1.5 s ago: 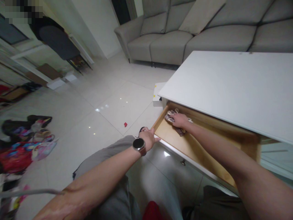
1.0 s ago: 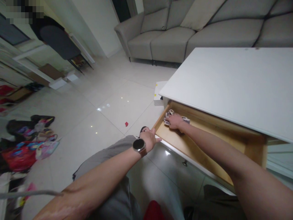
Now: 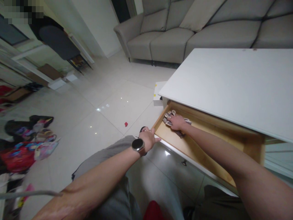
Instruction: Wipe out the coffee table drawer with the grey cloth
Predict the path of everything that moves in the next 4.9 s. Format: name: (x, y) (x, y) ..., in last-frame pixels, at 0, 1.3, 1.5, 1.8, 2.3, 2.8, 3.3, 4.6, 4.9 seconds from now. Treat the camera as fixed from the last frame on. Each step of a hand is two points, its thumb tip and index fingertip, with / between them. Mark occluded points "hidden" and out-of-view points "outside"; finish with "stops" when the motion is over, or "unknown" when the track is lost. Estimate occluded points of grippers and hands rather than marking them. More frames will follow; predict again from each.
grey patterned cloth: (174, 121) (174, 121) (174, 121) (170, 126) (175, 120) (168, 130) (174, 122) (168, 131) (172, 127)
right hand: (171, 126)/(168, 121) (171, 126)/(167, 120) (171, 126)/(167, 120) (167, 131)/(163, 126) (172, 125)/(168, 120) (164, 134)/(161, 130) (171, 125)/(167, 121) (164, 130)/(161, 120) (171, 130)/(165, 123)

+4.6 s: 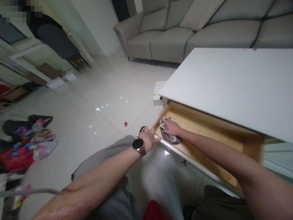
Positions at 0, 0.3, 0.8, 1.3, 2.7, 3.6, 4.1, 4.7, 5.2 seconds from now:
grey patterned cloth: (168, 131) (172, 127) (174, 121) (174, 122) (174, 121) (173, 121) (170, 124) (173, 121) (169, 129)
right hand: (164, 130)/(161, 120) (171, 130)/(165, 123) (170, 123)/(169, 117) (171, 124)/(169, 118) (170, 124)/(168, 118) (170, 124)/(168, 118) (169, 120)/(168, 113) (171, 122)/(168, 116) (163, 129)/(161, 125)

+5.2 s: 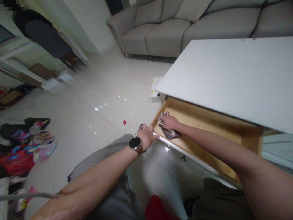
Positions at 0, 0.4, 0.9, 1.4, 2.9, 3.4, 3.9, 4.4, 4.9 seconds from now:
grey patterned cloth: (167, 126) (164, 130) (164, 124) (168, 124) (210, 130) (203, 142) (159, 125) (170, 127) (163, 126)
left hand: (158, 133)/(149, 128) (158, 134)/(149, 128) (159, 133)/(149, 128) (159, 133)/(149, 129) (158, 136)/(151, 128) (177, 160)/(185, 148) unknown
right hand: (162, 126)/(160, 121) (161, 130)/(156, 128) (162, 125)/(157, 121) (166, 130)/(161, 128) (202, 131)/(201, 120) (203, 147)/(196, 137) (159, 133)/(152, 128) (169, 133)/(159, 127) (165, 134)/(156, 132)

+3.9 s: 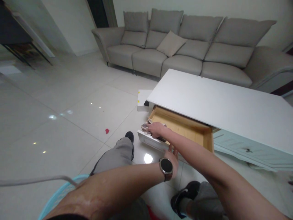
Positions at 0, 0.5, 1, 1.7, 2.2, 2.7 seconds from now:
grey patterned cloth: (151, 129) (161, 129) (154, 130) (185, 140) (187, 139) (154, 130)
right hand: (152, 135)/(145, 132) (160, 134)/(151, 130) (156, 136)/(148, 136) (185, 147)/(181, 150) (188, 145)/(176, 141) (156, 136)/(149, 136)

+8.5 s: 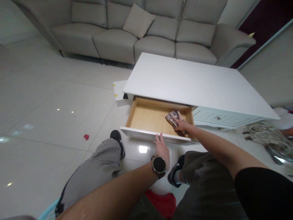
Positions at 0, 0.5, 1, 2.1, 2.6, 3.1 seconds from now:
grey patterned cloth: (175, 121) (146, 117) (131, 127) (180, 134) (132, 126) (152, 129)
right hand: (175, 131)/(172, 118) (149, 121)/(143, 115) (142, 138)/(130, 128) (188, 144)/(179, 133) (127, 130)/(124, 125) (153, 140)/(148, 128)

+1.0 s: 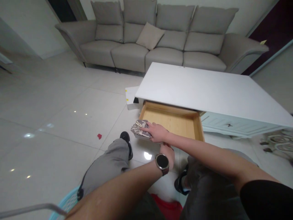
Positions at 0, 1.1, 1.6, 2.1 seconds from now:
grey patterned cloth: (141, 128) (188, 138) (142, 127) (161, 132)
left hand: (170, 152)/(171, 149) (131, 133)/(131, 132) unknown
right hand: (151, 139)/(140, 129) (196, 149)/(186, 137) (138, 131)/(135, 126) (161, 141)/(157, 130)

